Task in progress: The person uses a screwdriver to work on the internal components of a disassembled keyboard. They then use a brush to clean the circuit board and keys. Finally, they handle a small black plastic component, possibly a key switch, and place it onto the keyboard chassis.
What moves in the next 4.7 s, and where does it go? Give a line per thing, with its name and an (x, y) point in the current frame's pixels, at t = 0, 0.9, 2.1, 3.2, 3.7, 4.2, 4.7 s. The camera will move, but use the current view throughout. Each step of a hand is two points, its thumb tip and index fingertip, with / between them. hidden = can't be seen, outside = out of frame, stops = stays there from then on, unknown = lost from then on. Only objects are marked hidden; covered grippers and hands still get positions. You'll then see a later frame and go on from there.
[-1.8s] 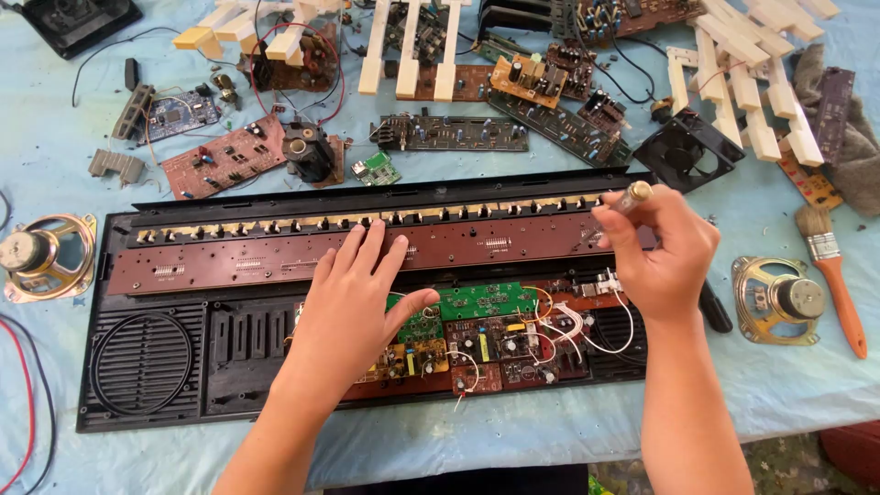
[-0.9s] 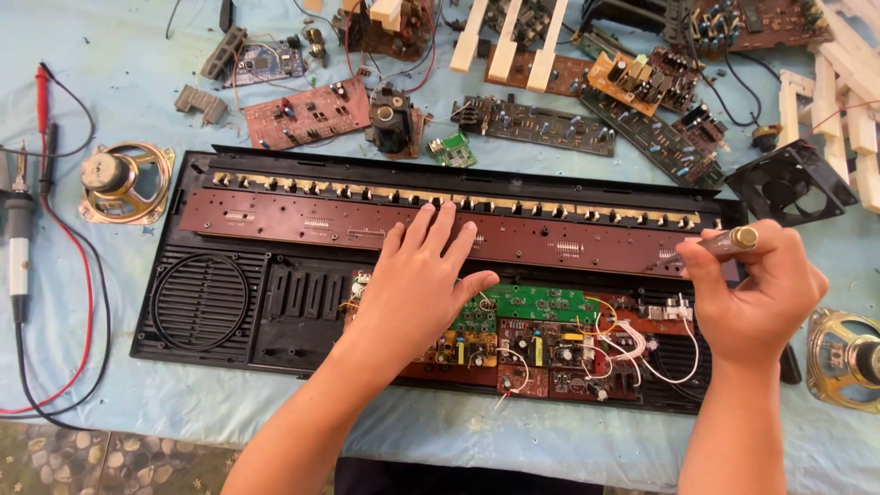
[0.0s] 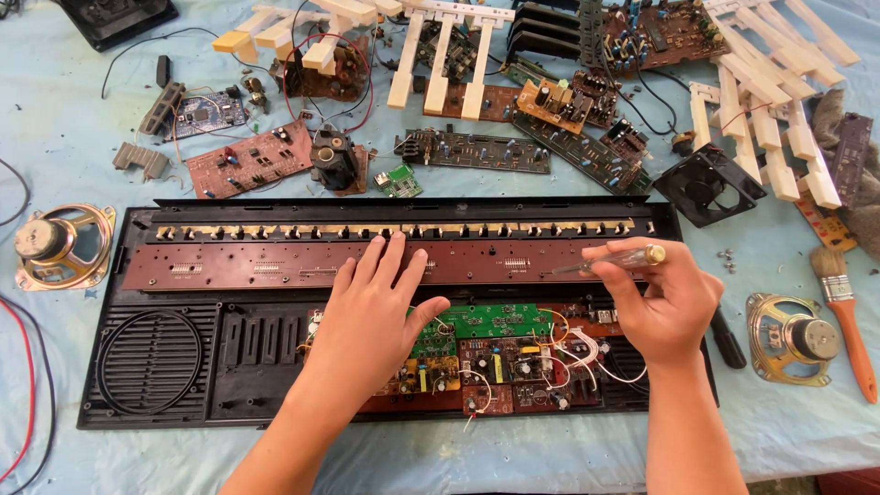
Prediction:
clear tester screwdriver with brass cap: (610, 263) (582, 237) (585, 246) (586, 236) (583, 239) (585, 235) (587, 242)
right hand: (602, 259)/(614, 250) (580, 235)/(572, 233) (572, 250)/(597, 244) (588, 241)/(589, 206) (585, 241)/(582, 226) (589, 240)/(583, 227) (591, 249)/(580, 226)

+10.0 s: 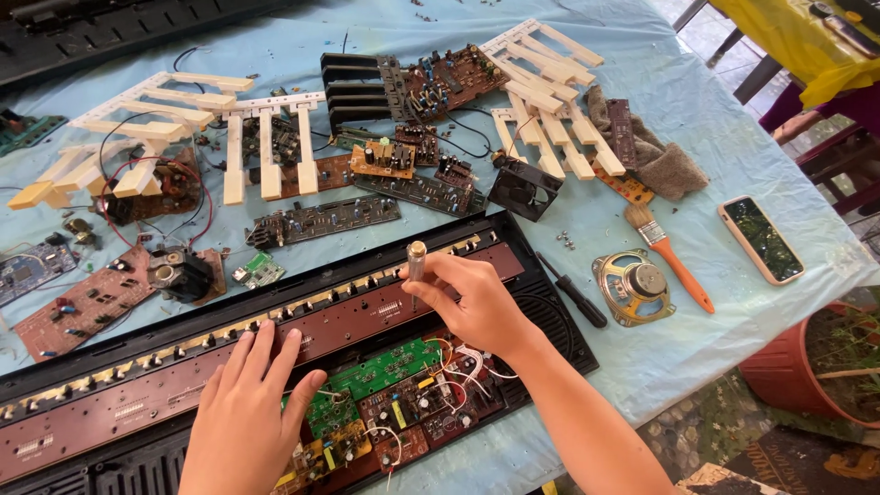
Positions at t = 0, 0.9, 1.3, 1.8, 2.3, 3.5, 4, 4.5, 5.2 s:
clear tester screwdriver with brass cap: (415, 274) (409, 274) (414, 267) (412, 270) (407, 281) (418, 274) (416, 277) (389, 251) (370, 254)
right hand: (410, 289)/(404, 277) (401, 288)/(406, 285) (412, 281)/(400, 272) (409, 285)/(397, 275) (398, 297)/(406, 292) (410, 287)/(414, 283) (412, 292)/(411, 287) (376, 270)/(388, 260) (360, 274)/(380, 267)

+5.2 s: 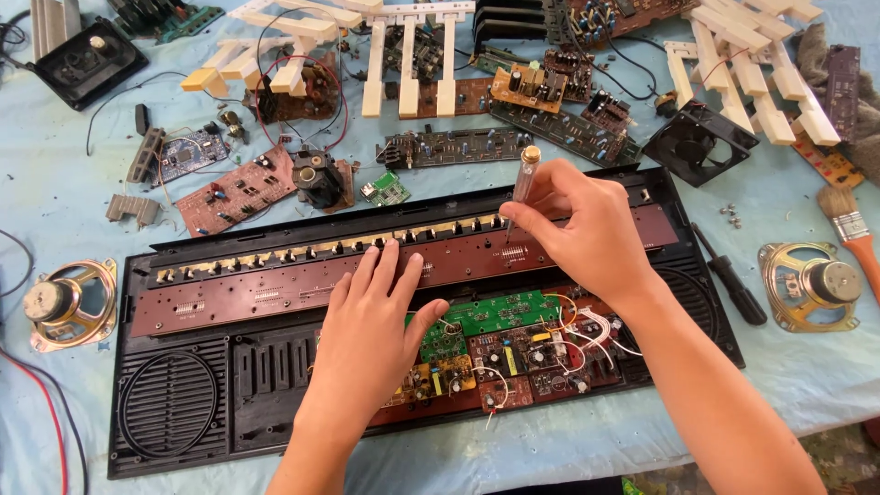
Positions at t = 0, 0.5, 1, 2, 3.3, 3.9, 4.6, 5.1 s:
clear tester screwdriver with brass cap: (520, 190) (517, 205) (549, 192) outside (786, 310) (783, 299) stops
right hand: (504, 210)/(527, 206) (495, 220)/(529, 221) (517, 216)/(505, 200) (866, 256)/(875, 247) (779, 313)/(771, 304) (772, 305)/(776, 306) (743, 301)/(747, 310) (742, 298)/(744, 308)

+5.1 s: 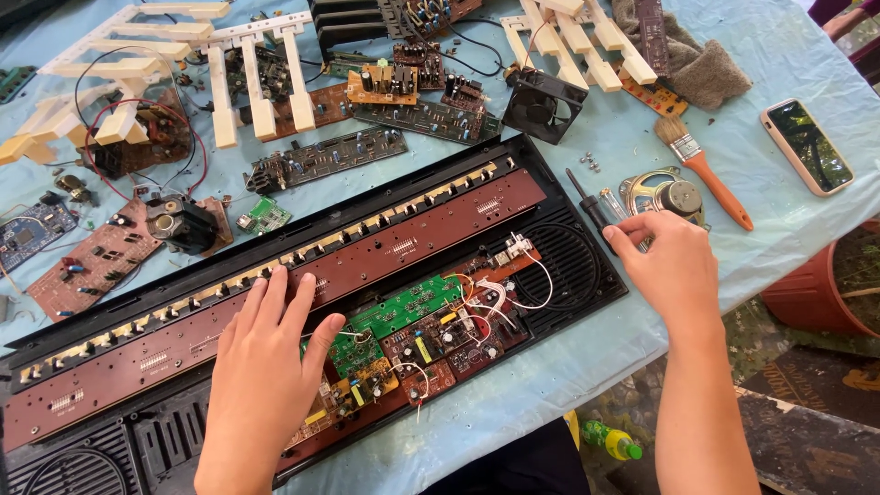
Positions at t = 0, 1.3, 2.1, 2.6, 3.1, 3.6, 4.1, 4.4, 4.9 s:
clear tester screwdriver with brass cap: (624, 220) (640, 244) stops
paintbrush with orange handle: (700, 166) (707, 165) (692, 203) (639, 185) (526, 221) (531, 196) (601, 166) (609, 157) (601, 126)
right hand: (610, 231)/(616, 239) (734, 205)/(747, 197) (787, 180)/(743, 196) (688, 158)/(659, 176) (539, 196)/(539, 204) (520, 164)/(544, 180) (611, 127)/(612, 151) (616, 133)/(618, 145) (606, 103)/(605, 126)

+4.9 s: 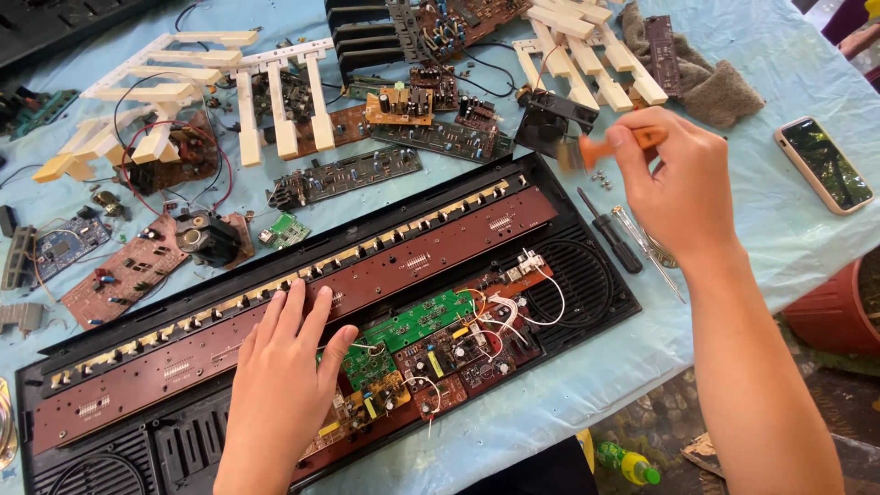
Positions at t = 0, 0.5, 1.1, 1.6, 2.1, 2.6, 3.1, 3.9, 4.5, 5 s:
paintbrush with orange handle: (609, 146) (572, 155) (546, 150) (560, 153) (579, 174) (610, 199) (610, 209) (691, 291) (709, 309) (669, 300)
right hand: (614, 124)/(613, 146) (572, 148)/(572, 151) (557, 146)/(552, 147) (566, 145)/(565, 145) (585, 152)/(591, 174) (613, 157)/(627, 200) (615, 183)/(619, 204) (697, 248)/(683, 299) (749, 256)/(734, 275) (675, 252)/(685, 274)

